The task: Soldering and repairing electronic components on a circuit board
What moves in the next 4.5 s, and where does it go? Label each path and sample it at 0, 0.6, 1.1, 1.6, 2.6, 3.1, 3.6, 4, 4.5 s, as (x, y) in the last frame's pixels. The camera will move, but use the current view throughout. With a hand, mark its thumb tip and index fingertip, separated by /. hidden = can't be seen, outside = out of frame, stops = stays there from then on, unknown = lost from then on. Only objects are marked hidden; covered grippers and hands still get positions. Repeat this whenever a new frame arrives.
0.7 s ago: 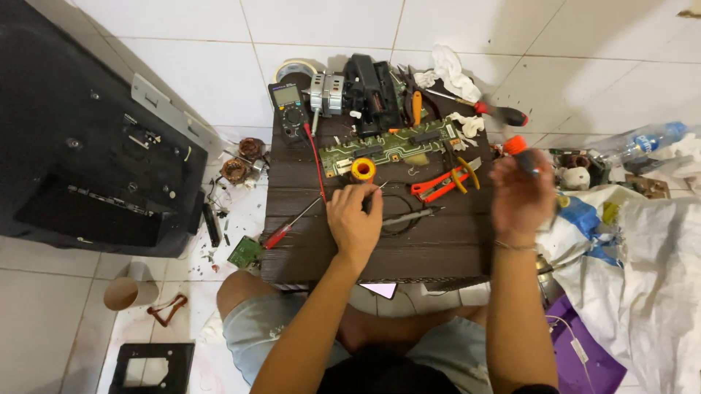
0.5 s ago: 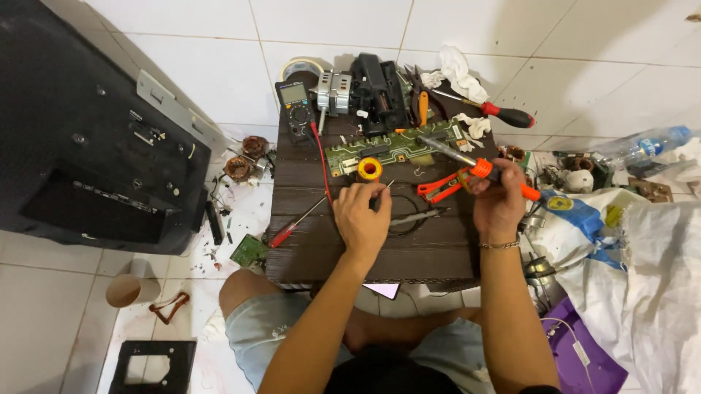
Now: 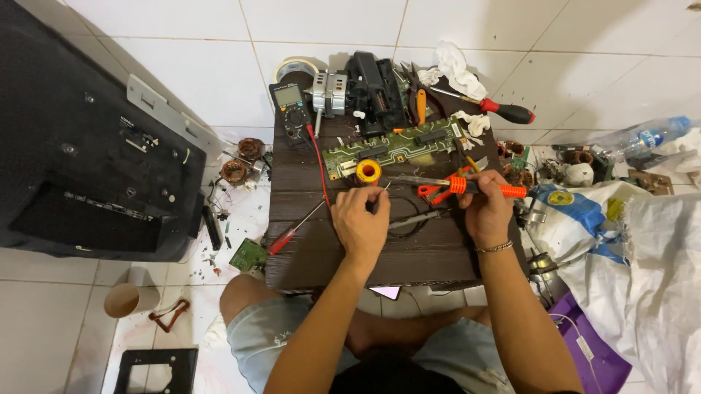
left hand: (384, 193)/(382, 194) (383, 192)/(381, 194) (382, 192)/(381, 194) (381, 191)/(380, 192) (381, 192)/(379, 192) (381, 191)/(379, 192) (382, 191)/(379, 193) (381, 191)/(379, 192) (373, 182)/(371, 183)

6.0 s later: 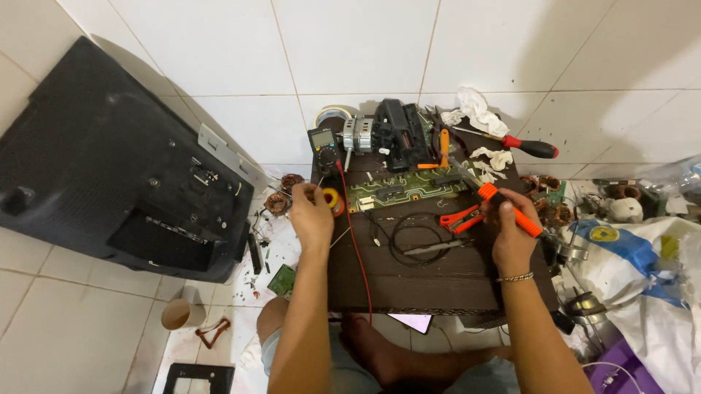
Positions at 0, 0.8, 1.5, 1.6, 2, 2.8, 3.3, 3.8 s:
left hand: (320, 192)/(317, 190) (394, 190)/(391, 189) (390, 188)/(387, 191) (391, 189)/(387, 192) (393, 208)/(389, 205) (392, 206)/(387, 210) (395, 204)/(391, 212) (396, 203)/(394, 211)
right hand: (507, 201)/(505, 191) (508, 203)/(507, 189) (483, 201)/(492, 182) (481, 201)/(490, 182) (482, 200)/(491, 181) (483, 199)/(492, 181) (487, 200)/(493, 183) (499, 203)/(496, 190)

